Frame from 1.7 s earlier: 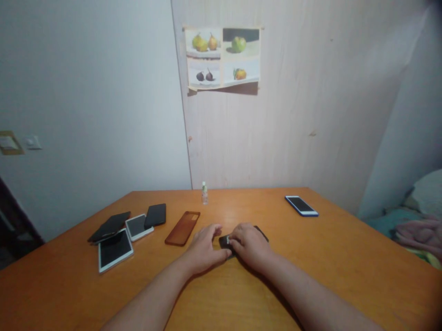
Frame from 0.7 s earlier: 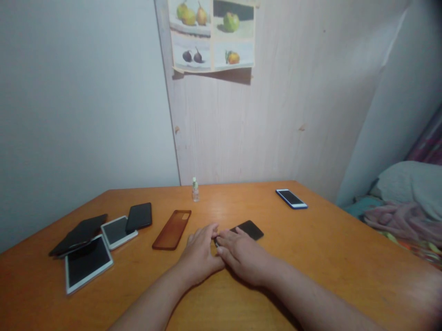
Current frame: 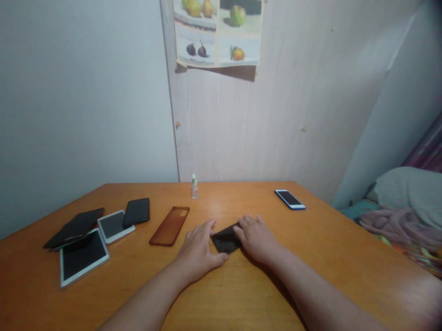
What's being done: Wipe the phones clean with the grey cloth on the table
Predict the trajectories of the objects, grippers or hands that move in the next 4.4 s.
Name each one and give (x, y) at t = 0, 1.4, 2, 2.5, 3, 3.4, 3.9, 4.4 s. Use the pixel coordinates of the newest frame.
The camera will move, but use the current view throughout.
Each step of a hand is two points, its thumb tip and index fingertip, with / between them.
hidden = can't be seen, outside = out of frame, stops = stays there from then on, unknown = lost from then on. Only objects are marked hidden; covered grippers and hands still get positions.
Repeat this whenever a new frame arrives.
small grey cloth: (240, 223) (223, 241) (227, 233) (235, 228) (240, 226) (224, 236) (225, 234) (226, 233)
left hand: (223, 257)/(216, 223) (224, 258)/(217, 224) (225, 258)/(216, 223) (225, 256)/(216, 223) (223, 253)/(215, 225) (219, 249)/(215, 224) stops
right hand: (233, 231)/(234, 227) (232, 240)/(225, 239) (231, 236)/(226, 232) (234, 235)/(234, 226) (237, 237)/(238, 225) (227, 249)/(225, 234) (229, 246)/(227, 231) (230, 245)/(229, 231)

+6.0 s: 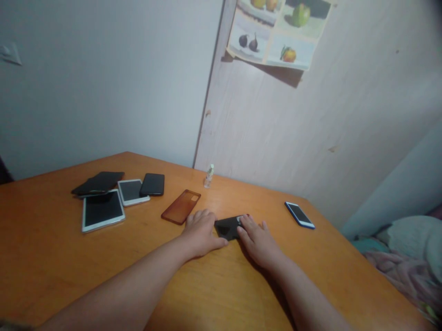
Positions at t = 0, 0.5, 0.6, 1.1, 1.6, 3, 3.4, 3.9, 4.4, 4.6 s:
small grey cloth: (240, 220) (217, 229) (220, 225) (220, 226) (225, 228) (222, 230) (224, 226) (219, 226) (222, 224) (249, 220)
right hand: (237, 231)/(238, 220) (224, 235)/(219, 221) (227, 231)/(223, 220) (228, 233)/(224, 221) (232, 239)/(229, 224) (230, 243)/(225, 227) (230, 238)/(226, 223) (227, 236)/(221, 222) (229, 236)/(224, 222) (244, 229)/(245, 219)

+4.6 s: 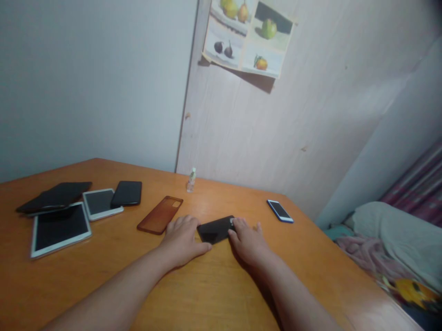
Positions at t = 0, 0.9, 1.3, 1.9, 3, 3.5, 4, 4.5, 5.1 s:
small grey cloth: (233, 222) (227, 229) (216, 234) (230, 226) (212, 219) (216, 218) (222, 215) (226, 212) (229, 209)
left hand: (209, 245)/(200, 230) (208, 245)/(200, 229) (210, 246)/(201, 231) (212, 250)/(200, 230) (202, 241)/(209, 220) (202, 240)/(210, 221) (201, 239)/(209, 223) (202, 238)/(214, 221) (204, 236)/(211, 218)
right hand: (228, 232)/(229, 221) (227, 243)/(225, 231) (223, 246)/(218, 234) (231, 235)/(227, 226) (219, 238)/(216, 216) (220, 238)/(217, 217) (222, 241)/(216, 217) (232, 234)/(230, 208) (227, 233)/(229, 211)

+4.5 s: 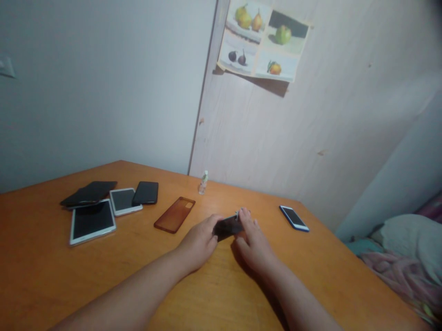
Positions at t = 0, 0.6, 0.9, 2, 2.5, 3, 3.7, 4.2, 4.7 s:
small grey cloth: (238, 215) (241, 213) (237, 214) (236, 229) (234, 229) (236, 227) (237, 229) (239, 229) (247, 224)
left hand: (214, 239)/(226, 223) (216, 237)/(223, 220) (215, 236)/(222, 221) (217, 235)/(222, 220) (218, 234)/(222, 219) (220, 232)/(220, 218) (217, 241)/(219, 218) (220, 241)/(219, 217) (219, 245)/(220, 223)
right hand: (243, 238)/(241, 212) (238, 236)/(240, 214) (234, 234)/(238, 214) (232, 238)/(238, 219) (233, 236)/(231, 229) (234, 233)/(236, 223) (238, 233)/(236, 225) (241, 233)/(236, 229) (251, 226)/(245, 225)

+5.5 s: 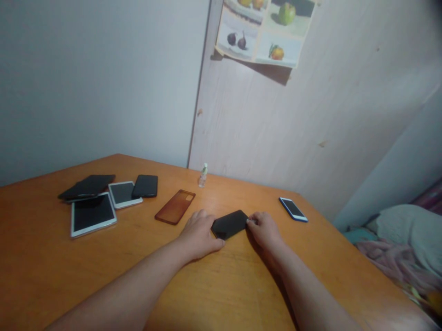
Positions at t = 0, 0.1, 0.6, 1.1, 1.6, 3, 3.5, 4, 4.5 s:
small grey cloth: (249, 221) (241, 224) (235, 227) (222, 229) (217, 231) hidden (221, 221) (229, 219) (233, 218)
left hand: (222, 242)/(218, 228) (222, 242)/(217, 226) (222, 242)/(218, 222) (224, 242)/(219, 220) (223, 240)/(218, 220) (225, 241)/(219, 218) stops
right hand: (250, 221)/(249, 223) (243, 226)/(240, 227) (239, 228)/(236, 231) (228, 238)/(223, 229) (223, 243)/(216, 230) (226, 233)/(222, 223) (225, 229)/(221, 221) (232, 226)/(230, 217) (235, 225)/(234, 216)

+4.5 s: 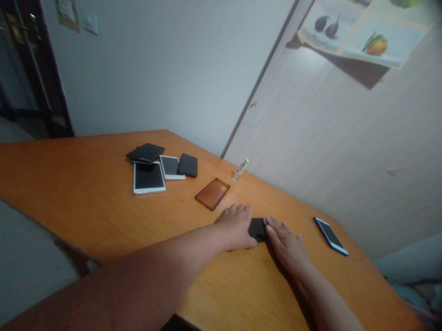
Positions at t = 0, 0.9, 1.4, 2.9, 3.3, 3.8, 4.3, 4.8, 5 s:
small grey cloth: (265, 222) (257, 231) (264, 232) (271, 235) (261, 238) (265, 234) (269, 231) (267, 234) (272, 233)
right hand: (268, 229)/(265, 220) (263, 244)/(257, 230) (268, 245)/(262, 233) (270, 249)/(269, 234) (263, 252)/(260, 236) (265, 247)/(265, 232) (266, 244)/(267, 231) (266, 246)/(266, 232) (267, 245)/(270, 232)

